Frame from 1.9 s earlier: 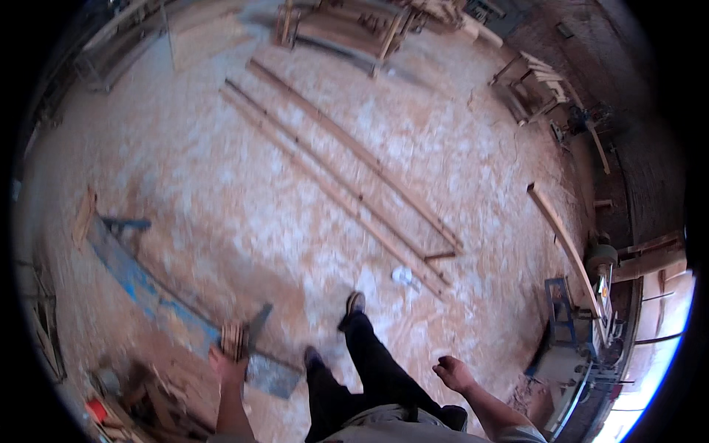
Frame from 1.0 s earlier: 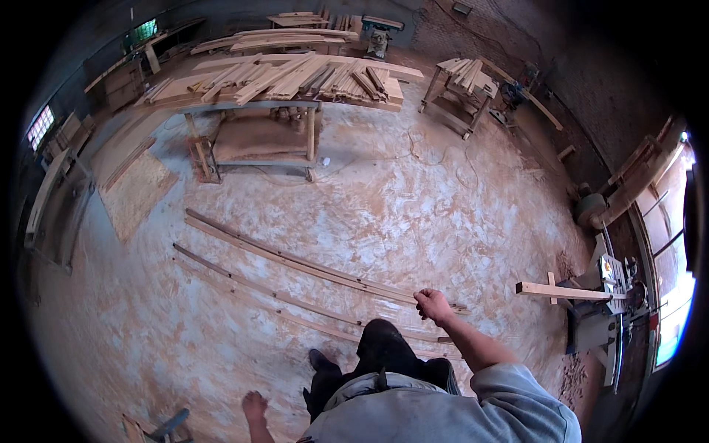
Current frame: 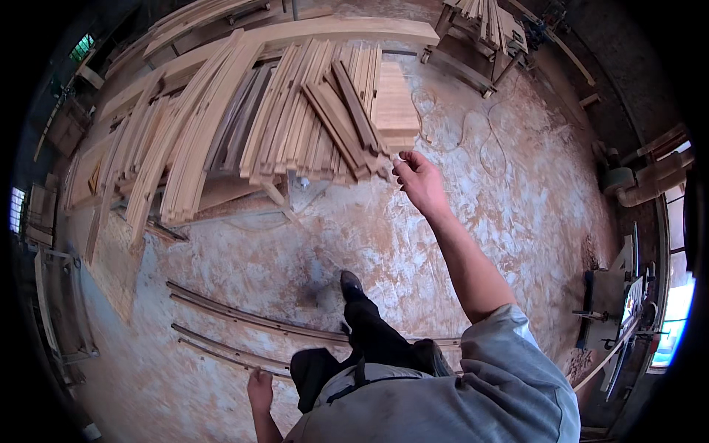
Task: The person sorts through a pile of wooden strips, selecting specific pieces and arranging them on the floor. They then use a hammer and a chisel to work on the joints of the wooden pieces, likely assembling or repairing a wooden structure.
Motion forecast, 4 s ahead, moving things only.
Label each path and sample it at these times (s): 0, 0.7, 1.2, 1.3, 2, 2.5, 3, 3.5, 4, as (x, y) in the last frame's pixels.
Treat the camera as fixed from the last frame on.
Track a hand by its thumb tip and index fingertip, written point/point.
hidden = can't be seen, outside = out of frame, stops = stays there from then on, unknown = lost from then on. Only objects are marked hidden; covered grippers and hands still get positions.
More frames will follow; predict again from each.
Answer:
dark brown grooved wooden strip: (354, 105) (355, 95) (367, 154) (397, 189) (475, 349) (477, 407) outside outside outside
left hand: (268, 376)/(259, 369) (301, 219)/(302, 205) (368, 171)/(375, 163) (395, 204)/(399, 194) (467, 371)/(472, 359) (457, 403)/(467, 395) outside/(434, 441) outside outside
right hand: (398, 163)/(399, 159) (368, 140)/(387, 146) (365, 246)/(387, 226) (367, 271)/(395, 254) (400, 365)/(408, 366) (359, 408)/(354, 408) outside/(345, 441) outside outside

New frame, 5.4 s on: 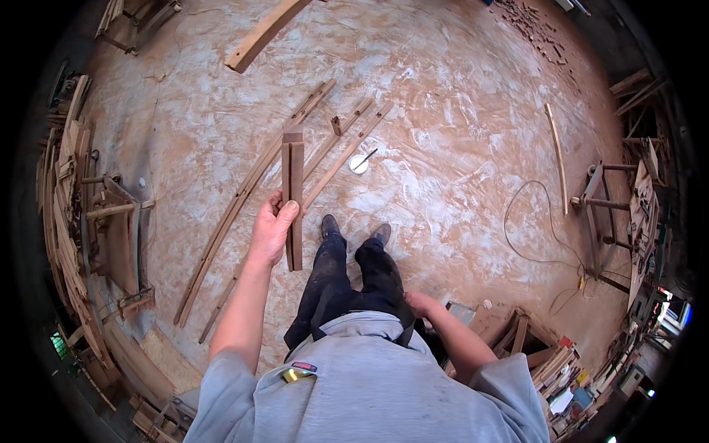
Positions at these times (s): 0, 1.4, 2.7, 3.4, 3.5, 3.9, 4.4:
dark brown grooved wooden strip: (292, 200) (283, 204) (180, 254) (173, 251) (170, 251) (133, 217) (82, 185)
left hand: (295, 202)/(291, 191) (281, 203)/(285, 198) (175, 256)/(175, 247) (130, 258)/(134, 250) (128, 259)/(133, 250) (105, 231)/(108, 224) (68, 198)/(72, 193)
right hand: (399, 310)/(400, 310) (399, 300)/(400, 298) (232, 287)/(231, 261) (226, 257)/(230, 242) (222, 249)/(227, 236) (169, 210)/(173, 197) (96, 179)/(100, 170)

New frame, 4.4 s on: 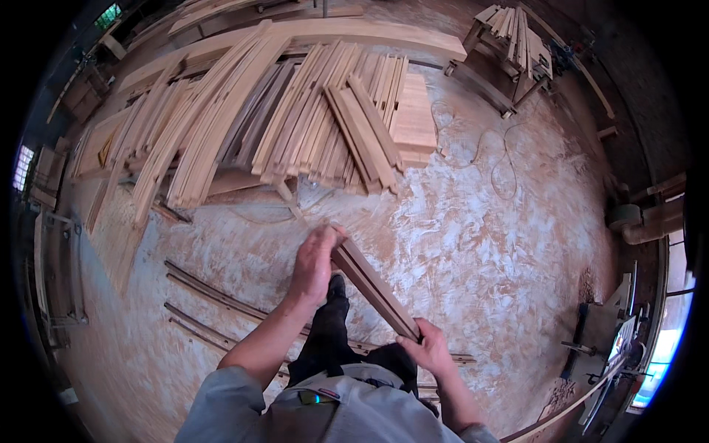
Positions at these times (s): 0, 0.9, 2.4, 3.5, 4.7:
dark brown grooved wooden strip: (374, 286) (387, 121) (408, 120) (396, 126) (395, 130)
light grooved wooden strip: (352, 137) (345, 135) (362, 140) (352, 143) (340, 147)
light grooved wooden strip: (376, 120) (376, 120) (391, 118) (379, 123) (380, 121)
left hand: (330, 231)/(340, 231) (370, 192)/(347, 186) (379, 198)/(400, 197) (397, 205)/(388, 210) (354, 196)/(350, 191)
right hand: (400, 338)/(408, 326) (407, 146)/(397, 149) (434, 133)/(402, 145) (411, 154)/(396, 162) (405, 159)/(394, 160)

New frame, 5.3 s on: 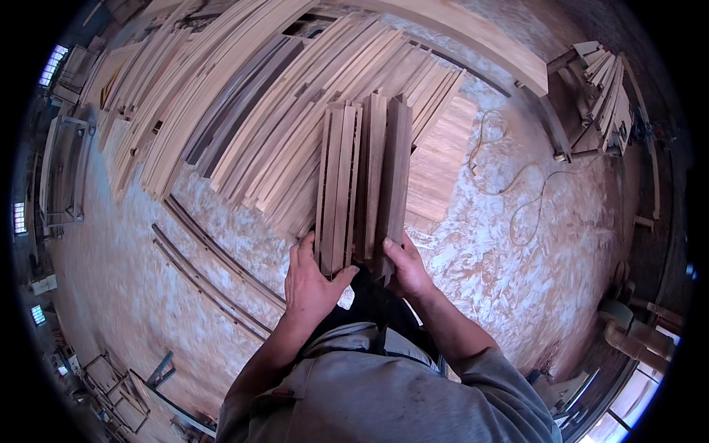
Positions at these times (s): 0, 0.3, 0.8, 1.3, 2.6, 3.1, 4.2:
dark brown grooved wooden strip: (394, 186) (398, 189) (399, 190) (397, 187) (212, 185) (77, 216) (81, 119)
light grooved wooden strip: (333, 188) (331, 186) (317, 183) (326, 171) (164, 204) (79, 216) (90, 114)
light grooved wooden strip: (373, 177) (376, 176) (375, 178) (375, 172) (247, 223) hidden hidden
left hand: (344, 270)/(312, 238) (338, 264)/(305, 229) (316, 262)/(287, 229) (324, 250)/(291, 215) (186, 284)/(178, 263) (105, 275)/(95, 255) (86, 109)/(84, 106)
right hand: (386, 238)/(378, 222) (393, 239)/(376, 224) (383, 256)/(380, 231) (387, 242)/(377, 226) (209, 253)/(214, 231) (82, 249)/(92, 243) (81, 132)/(104, 116)

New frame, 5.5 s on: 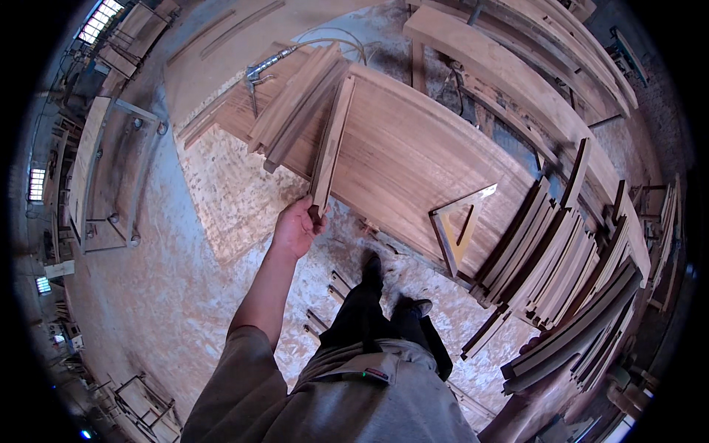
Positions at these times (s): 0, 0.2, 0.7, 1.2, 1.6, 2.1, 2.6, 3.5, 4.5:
dark brown grooved wooden strip: (582, 332) (581, 330) (576, 324) (570, 321) (569, 322) (566, 326) (561, 329) (520, 410) outside
light grooved wooden strip: (573, 322) (571, 319) (566, 315) (560, 311) (558, 312) (557, 316) (553, 321) (527, 400) outside
dark wooden strip with tenon ends: (306, 114) (306, 114) (306, 114) (306, 114) (314, 112) (311, 127) (334, 123) hidden hidden
left hand: (307, 196)/(320, 197) (312, 193)/(318, 189) (318, 191)/(305, 175) (293, 167)/(275, 150) (290, 165)/(275, 151) (284, 168)/(290, 162) (317, 173)/(295, 150) (539, 271)/(538, 247) outside
right hand: (581, 354)/(551, 329) (578, 352)/(548, 327) (576, 346)/(549, 321) (568, 344)/(543, 319) (565, 344)/(540, 321) (562, 345)/(534, 324) (559, 351)/(533, 329) (509, 421)/(505, 403) outside

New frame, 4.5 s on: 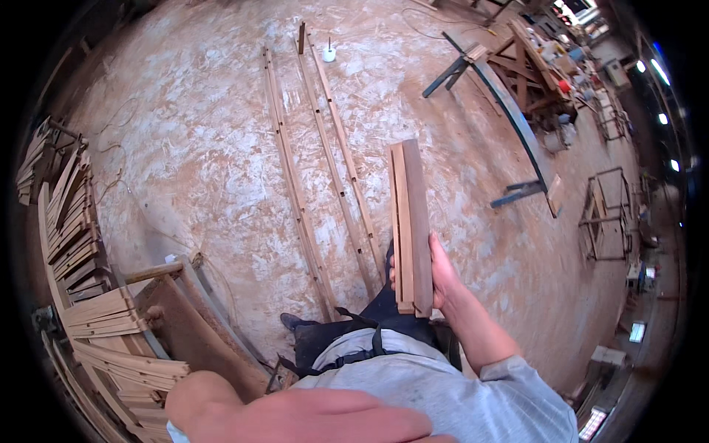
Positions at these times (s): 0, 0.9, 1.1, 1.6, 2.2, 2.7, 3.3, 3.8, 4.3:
dark brown grooved wooden strip: (419, 227) (421, 32) (396, 57) (394, 40) (399, 3) (403, 2) (371, 57) (362, 74) (372, 42)
light grooved wooden strip: (402, 227) (412, 28) (389, 57) (388, 41) (395, 4) (403, 4) (372, 60) (362, 77) (373, 44)
left hand: outside (426, 54)/(401, 46) (401, 60)/(384, 63) (399, 38)/(387, 48) (409, 8)/(407, 17) (409, 1)/(409, 14) (379, 57)/(379, 65) (367, 75)/(368, 81) (384, 24)/(381, 31)
right hand: (435, 233)/(397, 248) (445, 78)/(440, 76) (438, 76)/(437, 79) (419, 33)/(419, 35) (407, 3)/(406, 7) outside (349, 18)/(350, 21) (336, 30)/(334, 32) (367, 9)/(361, 12)

